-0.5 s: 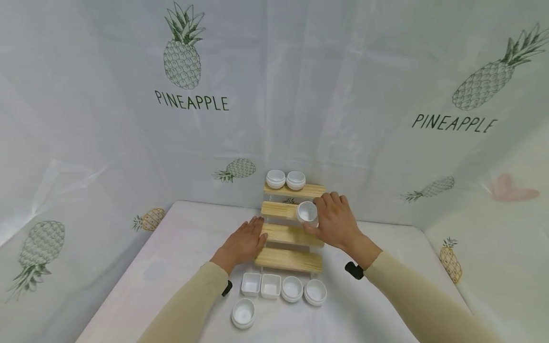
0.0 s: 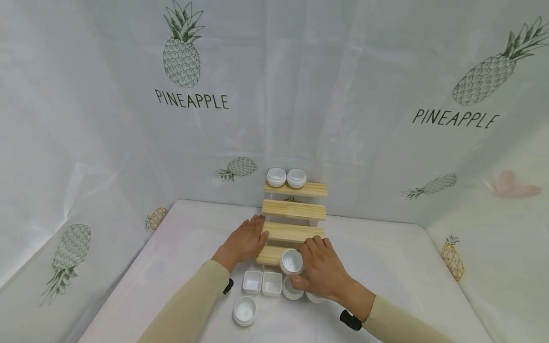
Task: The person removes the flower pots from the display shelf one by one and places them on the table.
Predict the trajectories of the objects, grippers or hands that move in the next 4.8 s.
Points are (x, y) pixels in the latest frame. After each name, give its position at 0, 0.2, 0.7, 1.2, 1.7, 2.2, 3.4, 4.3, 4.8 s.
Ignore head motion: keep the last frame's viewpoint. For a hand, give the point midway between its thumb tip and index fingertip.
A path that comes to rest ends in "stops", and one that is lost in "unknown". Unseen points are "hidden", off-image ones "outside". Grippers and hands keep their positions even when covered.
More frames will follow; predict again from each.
round white flower pot: (292, 262) (283, 284) (272, 309) stops
round white flower pot: (297, 178) (297, 178) (297, 178) (297, 178) (297, 178) (297, 178) (294, 179) (299, 187) (302, 212)
right hand: (296, 269) (287, 291) (276, 317) (274, 319) (277, 309) (306, 210) (300, 184) (307, 193) (309, 219)

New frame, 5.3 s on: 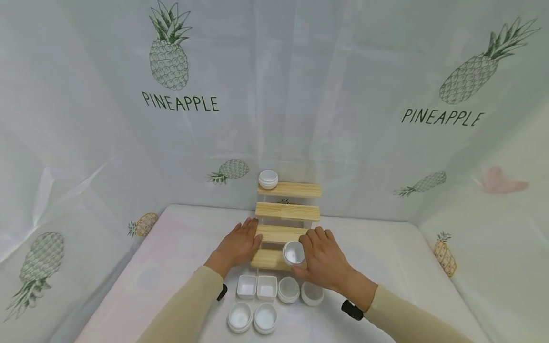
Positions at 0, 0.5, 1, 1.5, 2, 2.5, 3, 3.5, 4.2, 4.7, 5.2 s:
round white flower pot: (294, 253) (291, 299) (290, 314) (289, 317) stops
round white flower pot: (269, 179) (269, 179) (269, 179) (269, 179) (269, 179) (269, 179) (269, 179) (266, 179) (275, 196) (287, 231) (306, 294)
right hand: (299, 260) (296, 306) (294, 321) (292, 323) (295, 300) (290, 219) (276, 183) (270, 183) (281, 200) (290, 235) (307, 299)

